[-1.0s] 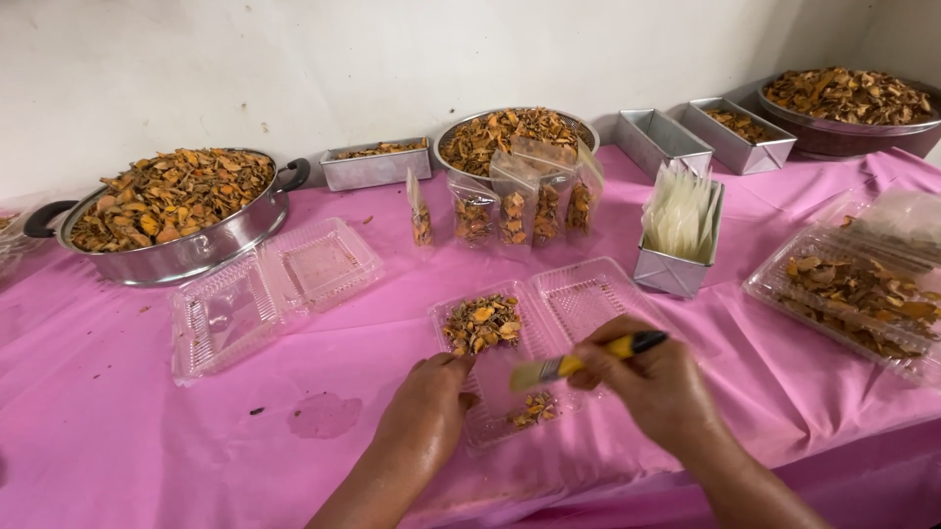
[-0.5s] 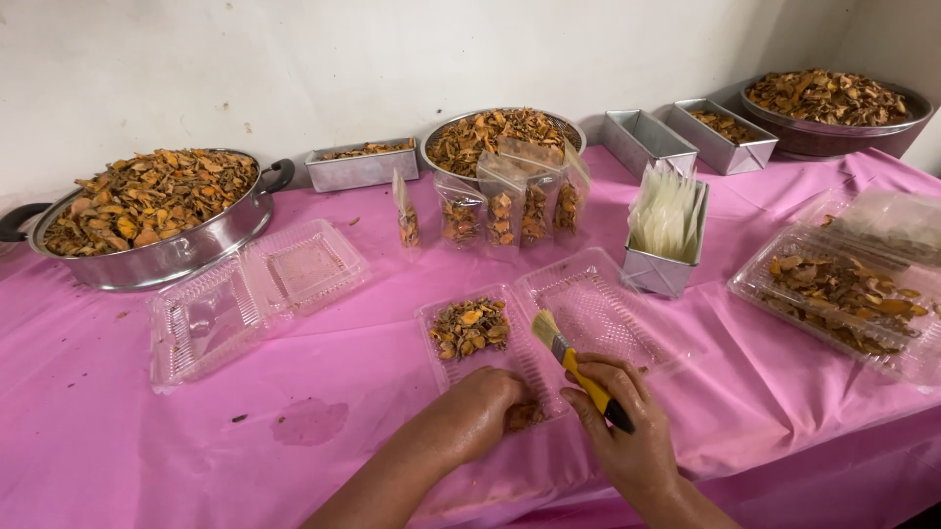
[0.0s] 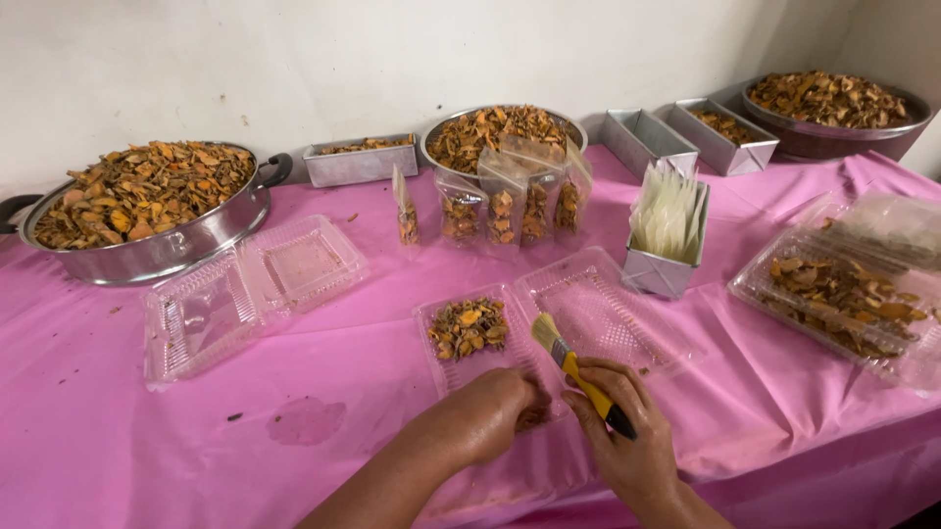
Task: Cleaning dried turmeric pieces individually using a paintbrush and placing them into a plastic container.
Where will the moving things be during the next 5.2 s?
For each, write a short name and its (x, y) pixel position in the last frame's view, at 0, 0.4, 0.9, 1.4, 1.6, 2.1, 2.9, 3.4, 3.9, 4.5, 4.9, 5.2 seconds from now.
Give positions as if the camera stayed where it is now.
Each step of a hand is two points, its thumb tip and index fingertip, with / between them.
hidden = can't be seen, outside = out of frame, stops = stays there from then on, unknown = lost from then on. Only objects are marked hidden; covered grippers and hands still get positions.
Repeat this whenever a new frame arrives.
yellow-handled paintbrush: (584, 376) (583, 378) (582, 382) (580, 381) (580, 382) (580, 380) (624, 363) (622, 386) (649, 388) (658, 391) (657, 393) (654, 397)
small bunch of dried turmeric bits: (531, 414) (525, 423) (533, 431) (532, 434) (533, 433) (540, 431) (505, 365) (488, 332) hidden hidden hidden hidden
left hand: (512, 423)/(526, 436) (508, 428)/(534, 436) (523, 435)/(516, 445) (538, 432)/(530, 445) (531, 433)/(519, 441) (526, 438)/(515, 447) (505, 401)/(526, 406) (495, 334)/(495, 320) (468, 310)/(473, 310) (524, 383)/(522, 408) (522, 402)/(511, 427) (505, 420)/(502, 427)
right hand: (568, 397)/(578, 376) (568, 398)/(577, 376) (570, 400)/(577, 379) (568, 400)/(576, 379) (568, 398)/(577, 380) (570, 396)/(577, 378) (620, 381)/(623, 367) (631, 393)/(625, 385) (654, 398)/(649, 386) (658, 401)/(654, 383) (655, 401)/(651, 386) (652, 404)/(648, 391)

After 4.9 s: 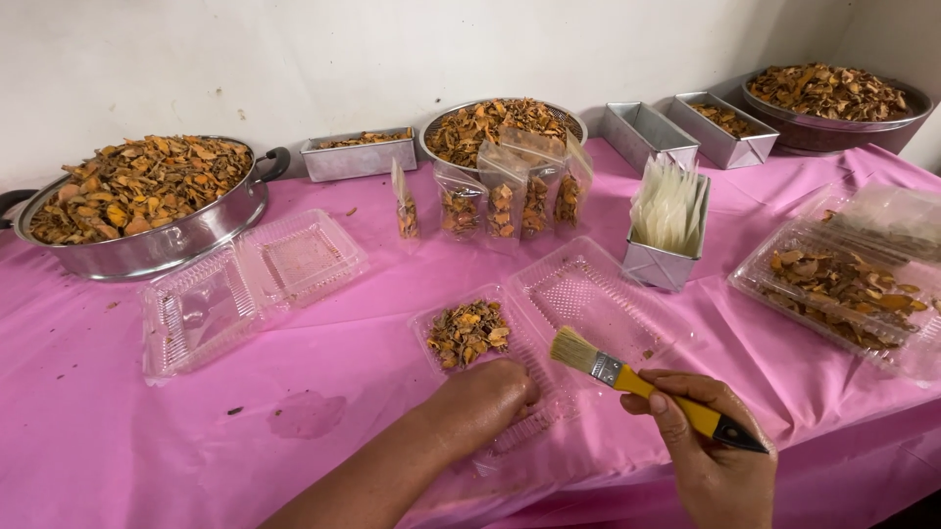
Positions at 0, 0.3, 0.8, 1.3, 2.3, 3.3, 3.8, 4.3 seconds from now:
yellow-handled paintbrush: (657, 391) (654, 395) (618, 401) (635, 401) (584, 353) (631, 320) (616, 311) (605, 296)
clear plastic clamshell container with turmeric pieces: (541, 341) (541, 341) (541, 341) (547, 351) (488, 359) (497, 337) (507, 339) (516, 376)
left hand: (522, 400)/(510, 426) (504, 418)/(501, 426) (522, 342)/(525, 336) (448, 304)/(475, 284) unknown
right hand: (656, 399)/(651, 384) (653, 402)/(649, 389) (623, 412)/(620, 398) (633, 409)/(628, 401) (581, 362)/(572, 348) (629, 334)/(621, 323) (614, 325)/(609, 308) (606, 309)/(599, 297)

